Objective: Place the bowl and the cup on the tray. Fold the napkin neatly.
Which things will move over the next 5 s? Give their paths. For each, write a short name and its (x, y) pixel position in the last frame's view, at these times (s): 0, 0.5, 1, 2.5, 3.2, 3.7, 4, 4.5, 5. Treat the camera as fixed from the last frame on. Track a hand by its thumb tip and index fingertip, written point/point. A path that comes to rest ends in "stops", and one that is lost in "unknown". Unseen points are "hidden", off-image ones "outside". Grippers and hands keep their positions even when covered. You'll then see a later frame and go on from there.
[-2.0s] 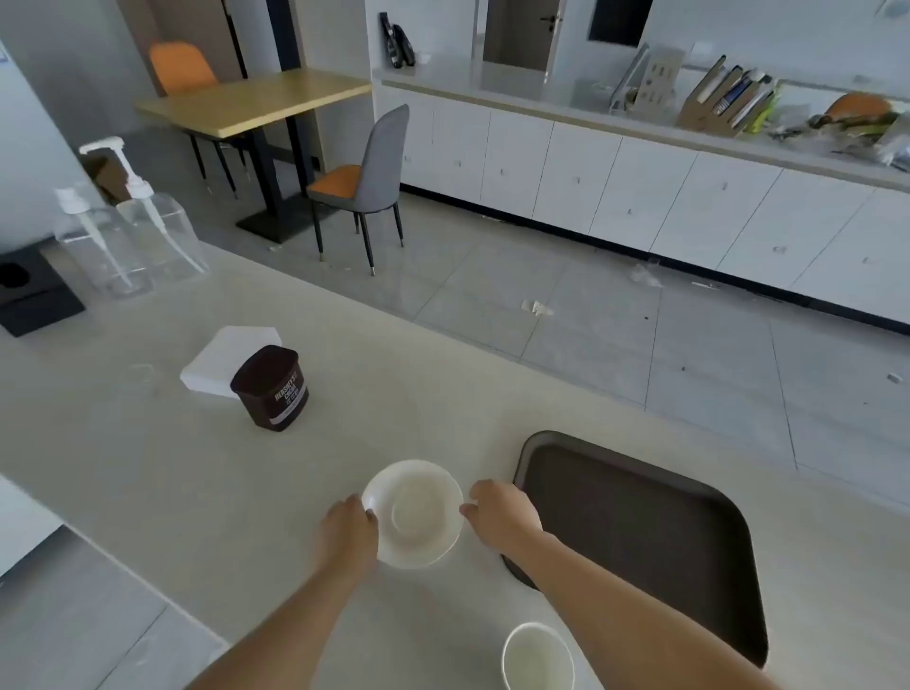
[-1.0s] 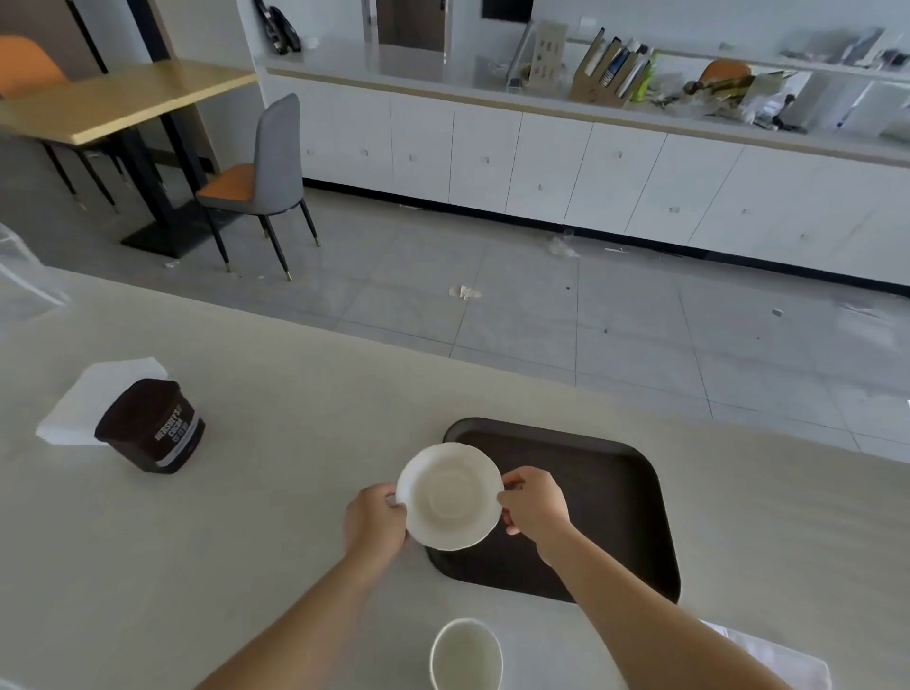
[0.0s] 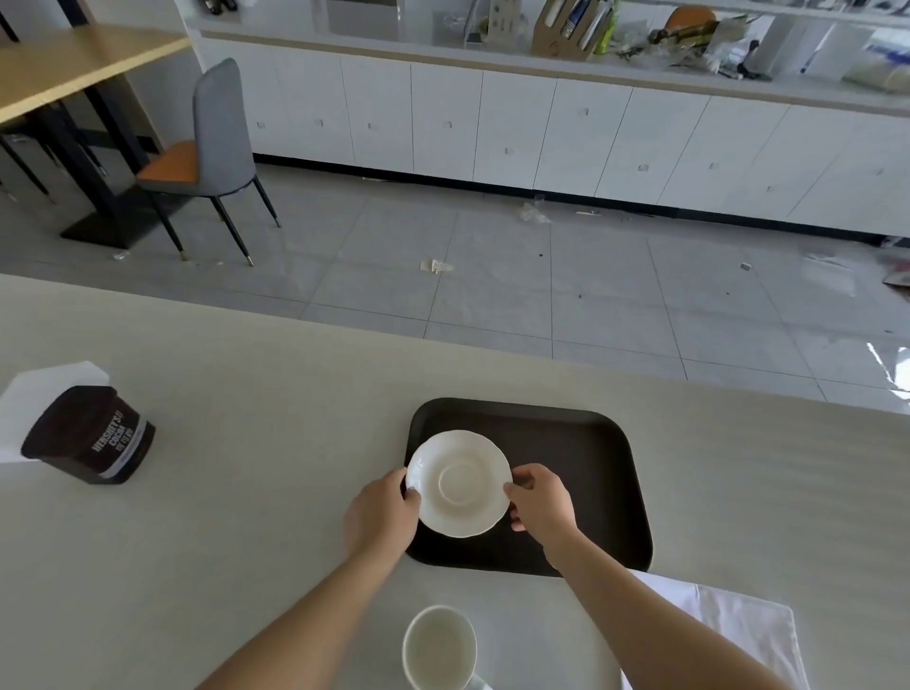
white cup with handle: (439, 649) (439, 649) (439, 649) (543, 510) stops
white cloth napkin: (732, 637) (732, 637) (732, 637) (732, 637) (732, 637) (732, 637) (732, 637) outside outside
left hand: (405, 488)/(406, 498) (387, 518)/(388, 490) (396, 523)/(387, 493) (397, 524)/(387, 497) (527, 598)/(521, 526) outside/(634, 646) outside/(682, 674) outside outside
right hand: (508, 486)/(513, 473) (506, 561)/(497, 563) (481, 687)/(480, 663) (581, 524)/(586, 528) (615, 579)/(632, 541) (723, 680)/(740, 638) outside/(773, 679) outside outside

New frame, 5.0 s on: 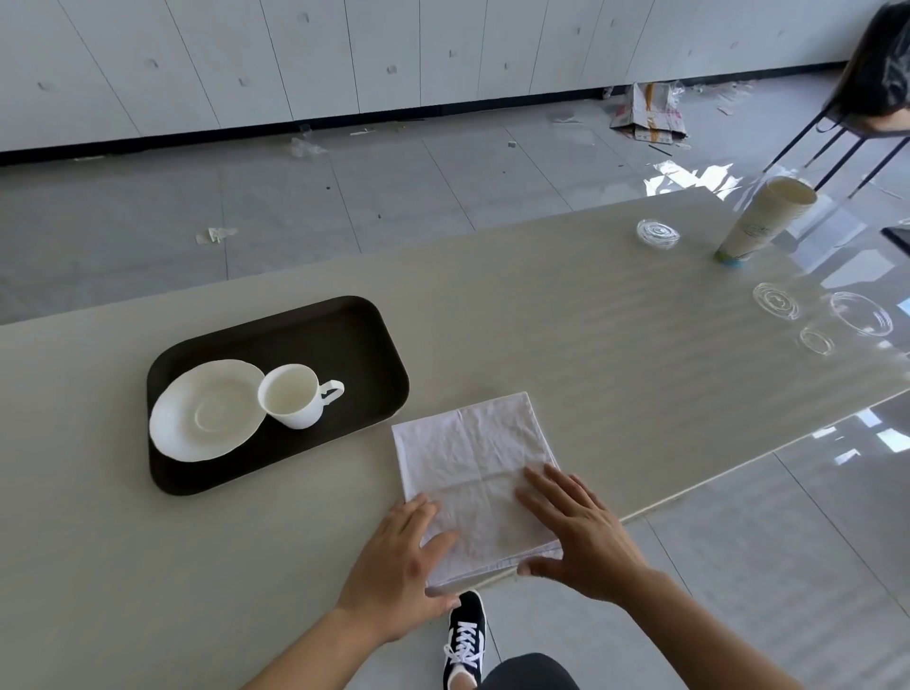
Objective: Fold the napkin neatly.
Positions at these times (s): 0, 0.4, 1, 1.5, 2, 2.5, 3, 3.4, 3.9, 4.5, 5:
white cloth napkin: (478, 487) (478, 489) (476, 479) (477, 463) (472, 458) (469, 456) (468, 455) (464, 457) (465, 454) (467, 449) (505, 442)
left hand: (453, 618)/(449, 552) (443, 570)/(439, 569) (432, 556)/(426, 538) (413, 463)/(409, 463) (411, 471)/(392, 439) (464, 483)/(437, 443) (448, 490)/(424, 446) (412, 460)/(376, 467) (421, 472)/(416, 481) (406, 441)/(402, 454) (492, 462)/(496, 454)
right hand: (519, 563)/(519, 484) (537, 561)/(520, 506) (538, 498)/(536, 489) (527, 430)/(540, 434) (522, 418)/(532, 414) (486, 442)/(490, 401) (496, 449)/(508, 402) (467, 428)/(457, 408) (463, 431)/(456, 413) (525, 444)/(532, 412) (522, 436)/(519, 428)

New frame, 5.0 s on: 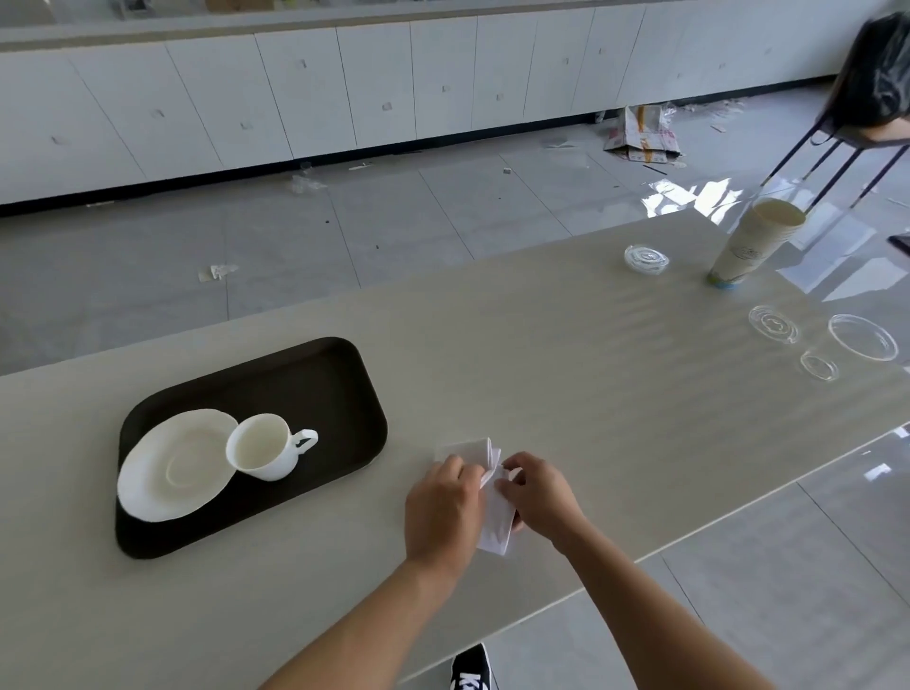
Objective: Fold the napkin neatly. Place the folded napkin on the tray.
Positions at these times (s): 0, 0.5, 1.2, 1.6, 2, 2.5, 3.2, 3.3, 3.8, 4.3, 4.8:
white cloth napkin: (483, 492) (464, 496) (461, 495) (461, 497) (457, 495) (456, 496) (442, 494) (436, 481) (380, 415) (351, 380) (362, 403)
left hand: (470, 514)/(473, 507) (503, 570)/(494, 548) (457, 508)/(439, 463) (459, 517)/(438, 474) (443, 525)/(418, 482) (430, 514)/(425, 529) (422, 515)/(410, 513) (414, 502)/(402, 499) (345, 439)/(335, 416) (308, 383)/(307, 369) (321, 401)/(330, 381)
right hand: (505, 483)/(502, 473) (490, 471)/(502, 486) (471, 493)/(473, 442) (469, 498)/(476, 447) (472, 498)/(492, 449) (486, 498)/(502, 498) (473, 500)/(482, 508) (465, 490)/(476, 496) (414, 427)/(424, 434) (371, 386)/(384, 393) (366, 411)/(381, 418)

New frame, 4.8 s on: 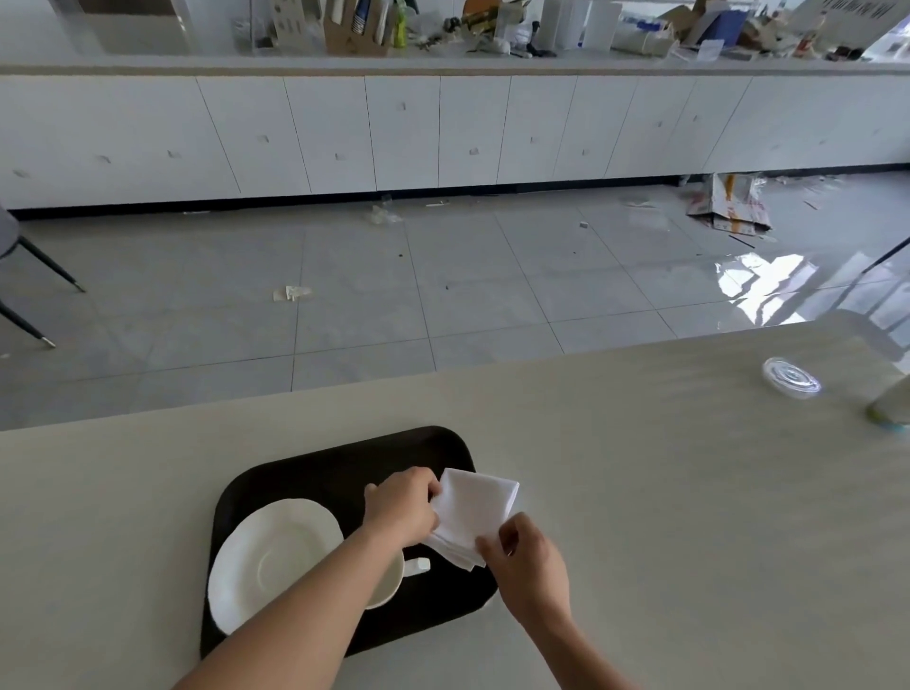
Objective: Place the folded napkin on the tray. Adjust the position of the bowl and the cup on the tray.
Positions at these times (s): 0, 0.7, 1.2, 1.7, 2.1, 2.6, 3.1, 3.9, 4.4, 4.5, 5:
white shallow bowl: (273, 562) (273, 562) (273, 562) (280, 570) (286, 566) (278, 554) (281, 522) (281, 515) stops
white cloth napkin: (471, 515) (467, 518) (441, 541) (461, 513) stops
left hand: (430, 510)/(439, 485) (419, 488)/(418, 473) (263, 577)/(273, 559) (198, 623)/(189, 650) (198, 621)/(204, 633) (190, 599)/(187, 599) (196, 561)/(209, 554) (164, 597)/(160, 567) (164, 610)/(154, 576) stops
right hand: (485, 538)/(503, 551) (495, 517)/(515, 519) (437, 498)/(438, 507) (335, 501)/(338, 503) (342, 524)/(360, 524) (346, 530)/(355, 536) (349, 505)/(347, 526) (339, 500)/(340, 501) (345, 495)/(338, 500) (344, 494)/(338, 497) (363, 480)/(350, 484)

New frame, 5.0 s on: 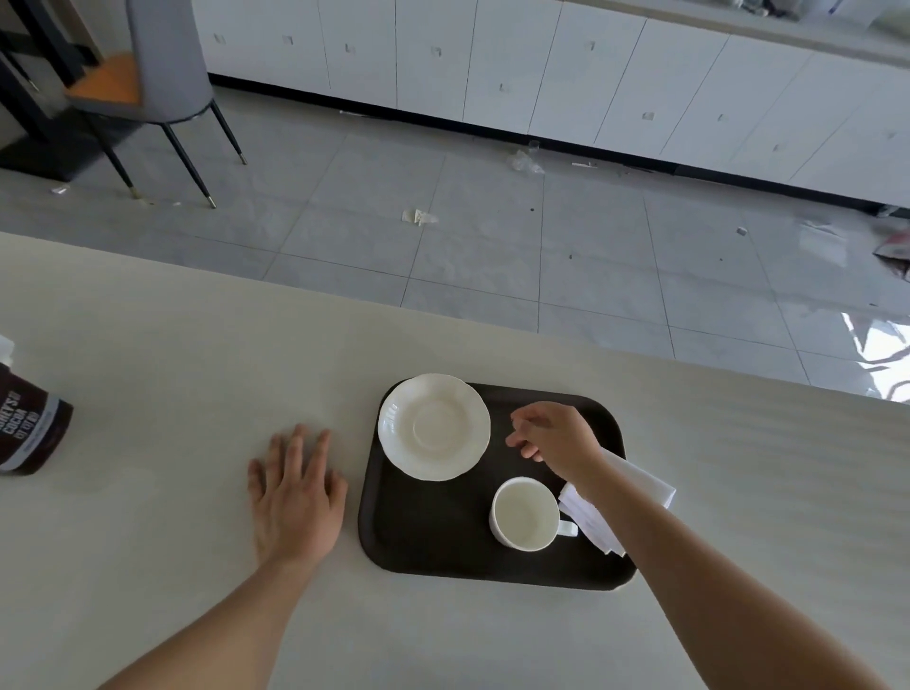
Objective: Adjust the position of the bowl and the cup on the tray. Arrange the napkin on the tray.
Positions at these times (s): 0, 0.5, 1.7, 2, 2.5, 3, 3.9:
white cup with handle: (525, 514) (523, 513) (523, 438) (526, 431) stops
left hand: (329, 477)/(319, 442) (329, 478)/(318, 443) (329, 477)/(317, 441) (330, 476)/(318, 441) (329, 477)/(317, 441) (330, 477)/(318, 441) (536, 549)/(538, 533)
right hand: (523, 427)/(512, 427) (558, 532)/(553, 523) (526, 472)/(534, 490) (523, 464)/(533, 487) (518, 462)/(529, 483) (511, 467)/(532, 478) (648, 523)/(665, 524)

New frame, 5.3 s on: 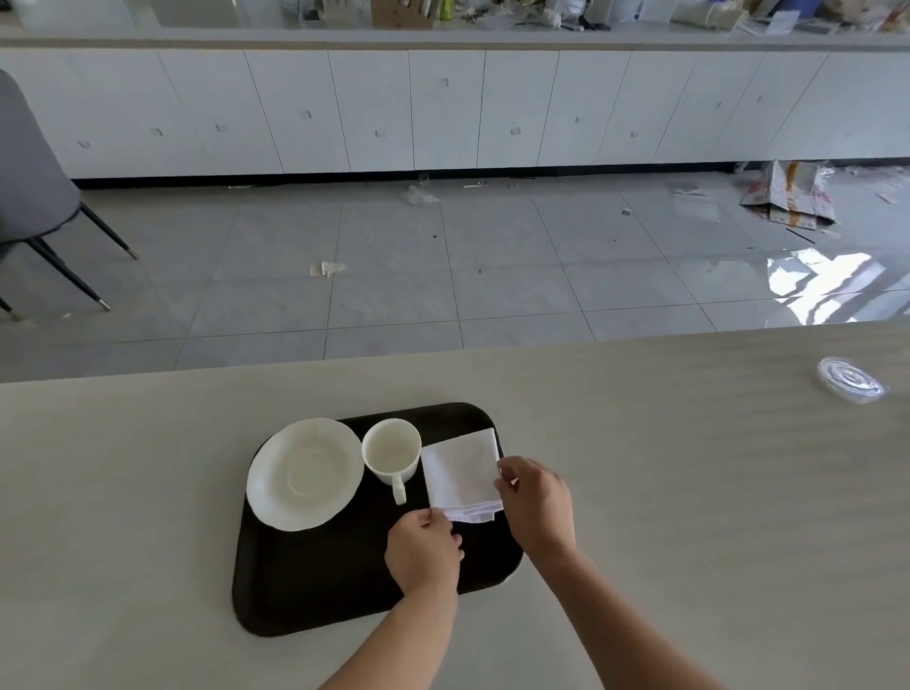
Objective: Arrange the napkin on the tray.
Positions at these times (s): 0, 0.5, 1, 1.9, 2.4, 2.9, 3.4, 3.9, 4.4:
white cloth napkin: (462, 475) (460, 466) (458, 464) (453, 456) (450, 447) (446, 452) (446, 453) (447, 444) (444, 453)
left hand: (431, 513)/(442, 515) (429, 511)/(442, 509) (433, 518)/(431, 502) (371, 578)/(367, 548) (372, 578)/(367, 549) (370, 578)/(367, 549) (371, 580)/(368, 548) (372, 580)/(369, 548) (357, 575)/(351, 545)
right hand: (507, 484)/(505, 482) (489, 486)/(494, 468) (477, 497)/(488, 488) (457, 508)/(457, 485) (451, 498)/(450, 475) (449, 462)/(473, 412) (445, 468)/(469, 418) (423, 501)/(427, 446) (436, 496)/(448, 438)

